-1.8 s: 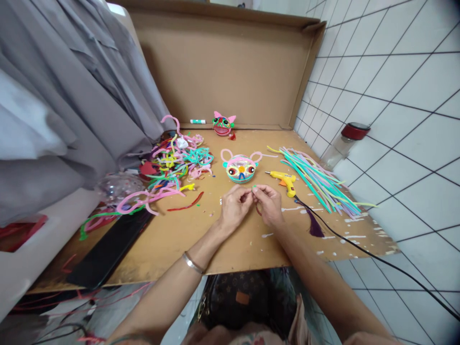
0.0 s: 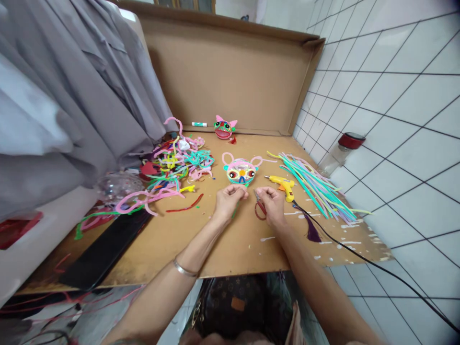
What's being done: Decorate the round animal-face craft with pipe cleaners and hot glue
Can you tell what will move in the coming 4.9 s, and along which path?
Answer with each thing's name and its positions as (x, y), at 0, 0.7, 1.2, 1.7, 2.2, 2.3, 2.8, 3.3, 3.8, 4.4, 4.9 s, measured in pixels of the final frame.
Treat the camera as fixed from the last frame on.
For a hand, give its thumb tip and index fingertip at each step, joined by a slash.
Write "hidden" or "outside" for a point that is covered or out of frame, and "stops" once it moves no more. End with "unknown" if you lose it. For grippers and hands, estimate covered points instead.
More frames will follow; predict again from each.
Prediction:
green pipe cleaner: (236, 208) (231, 199) (233, 202) (233, 204) (233, 207) (232, 208) (233, 204) (237, 201) (237, 204) (238, 215) (255, 197)
red-handled scissors: (259, 205) (258, 197) (247, 202) (251, 199) (253, 201) (253, 200) (260, 199) (264, 196) (262, 200) (264, 203) (264, 203)
left hand: (247, 189)/(246, 191) (240, 182)/(237, 185) (245, 185)/(241, 188) (244, 189)/(243, 191) (244, 194)/(244, 194) (244, 194)/(244, 194) (244, 191)/(243, 193) (246, 187)/(244, 190) (249, 189)/(246, 192) (254, 204)/(253, 205) (255, 195)/(252, 199)
right hand: (258, 187)/(258, 195) (258, 200)/(257, 194) (252, 204)/(247, 196) (250, 204)/(246, 200) (249, 203)/(244, 199) (248, 203)/(244, 200) (254, 200)/(257, 194) (265, 201)/(268, 201) (266, 202)/(266, 204) (255, 201)/(256, 204) (268, 194)/(268, 195)

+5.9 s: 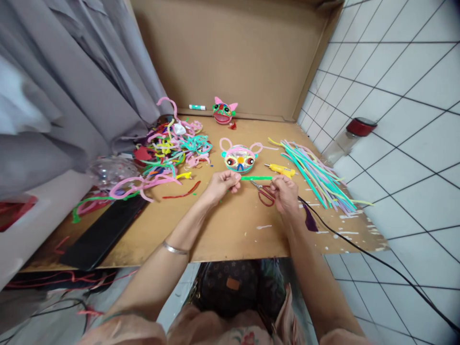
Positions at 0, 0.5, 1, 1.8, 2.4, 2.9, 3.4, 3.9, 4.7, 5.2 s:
green pipe cleaner: (256, 178) (256, 175) (259, 175) (258, 174) (259, 176) (249, 173) (246, 175) (238, 176) (216, 166) (229, 169)
left hand: (246, 178)/(239, 184) (242, 175)/(240, 173) (245, 180)/(244, 176) (247, 179)/(244, 179) (246, 179)/(244, 179) (233, 170)/(231, 172) (234, 163)/(241, 173) (254, 180)/(251, 183) (235, 168)/(229, 176) (232, 165)/(229, 173)
right hand: (273, 180)/(275, 185) (274, 179)/(277, 183) (275, 178)/(279, 183) (277, 177)/(279, 182) (277, 177)/(279, 182) (267, 179)/(270, 183) (261, 179)/(263, 183) (256, 180)/(257, 185) (236, 172)/(235, 179) (244, 178)/(245, 182)

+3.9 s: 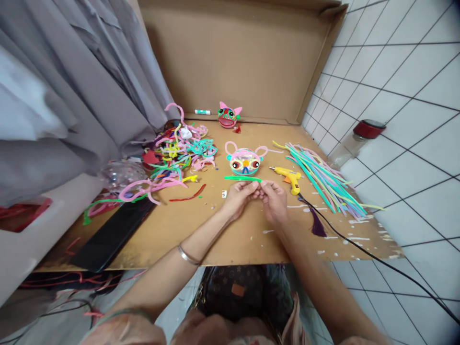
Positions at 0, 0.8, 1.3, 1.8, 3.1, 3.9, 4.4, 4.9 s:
green pipe cleaner: (243, 178) (221, 168) (233, 172) (235, 171) (232, 173) (232, 168) (234, 171) (226, 179)
left hand: (259, 182)/(256, 185) (240, 170)/(234, 178) (237, 168)/(234, 175) (227, 163)/(224, 168) (219, 158)/(216, 168) (222, 159)/(218, 166) (227, 161)/(223, 167) (226, 160)/(226, 167)
right hand: (261, 182)/(262, 188) (241, 174)/(240, 181) (249, 180)/(250, 185) (255, 180)/(256, 184) (251, 181)/(252, 186) (251, 175)/(245, 180) (250, 181)/(248, 185) (253, 171)/(252, 185)

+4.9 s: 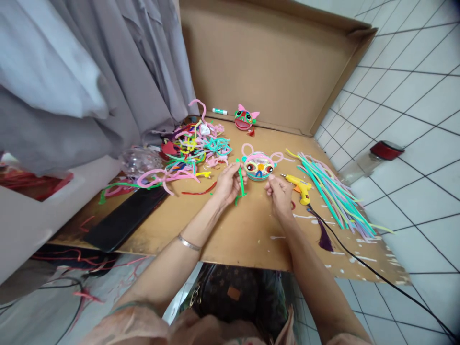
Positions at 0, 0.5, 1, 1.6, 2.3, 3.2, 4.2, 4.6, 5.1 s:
green pipe cleaner: (241, 179) (249, 196) (248, 197) (261, 197) (255, 169) (262, 172) (263, 157) (261, 160) (260, 161)
left hand: (245, 161)/(243, 168) (263, 189)/(260, 194) (264, 192)/(261, 196) (265, 193)/(259, 194) (247, 166)/(238, 167) (252, 169)/(245, 173) unknown
right hand: (269, 176)/(265, 189) (267, 182)/(264, 187) (264, 184)/(266, 188) (264, 181)/(261, 181) (275, 174)/(273, 172) (281, 174)/(280, 176) (279, 159)/(278, 163) (277, 163)/(275, 166) (276, 165)/(273, 168)

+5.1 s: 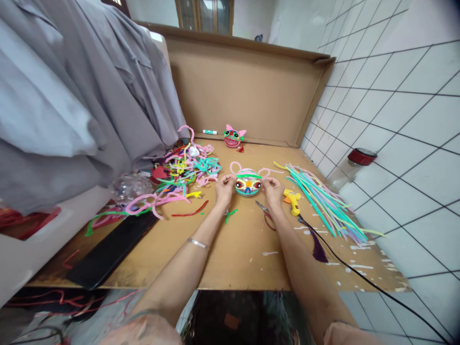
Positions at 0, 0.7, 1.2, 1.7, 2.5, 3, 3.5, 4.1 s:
left hand: (235, 176)/(236, 179) (235, 177)/(236, 179) (235, 178)/(235, 180) (236, 178)/(235, 180) (234, 180)/(232, 180) (235, 181)/(226, 180) (234, 182)/(226, 180) (238, 181)/(232, 181)
right hand: (263, 178)/(261, 182) (259, 181)/(262, 183) (258, 180)/(262, 183) stops

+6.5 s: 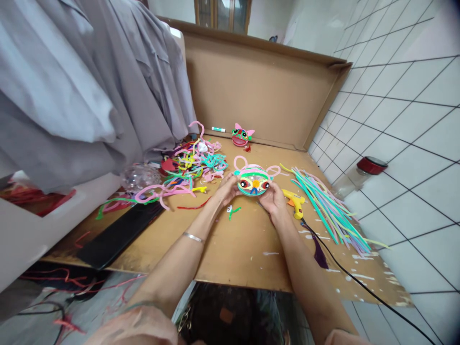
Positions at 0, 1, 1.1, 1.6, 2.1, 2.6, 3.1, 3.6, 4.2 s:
green pipe cleaner: (254, 175) (251, 177) (250, 177) (251, 177) (252, 176) (254, 174) (253, 173) (248, 178) (244, 182)
round animal-face craft with pink loop ears: (253, 181) (251, 182) (250, 182) (251, 181) (251, 181) (253, 180) (252, 180) (248, 183) (245, 186)
left hand: (243, 176)/(240, 176) (240, 178)/(238, 175) (240, 177)/(239, 176) (241, 178)/(239, 176) (240, 175)/(231, 170) (240, 174)/(238, 172) (239, 173)/(240, 173) (236, 173)/(237, 184) (248, 182)/(232, 180)
right hand: (265, 180)/(266, 175) (263, 182)/(266, 175) (263, 182)/(266, 176) (263, 182)/(267, 176) (264, 183)/(267, 180) (264, 182)/(267, 179) (264, 182)/(267, 180) (257, 184)/(266, 180) (250, 187)/(263, 179)

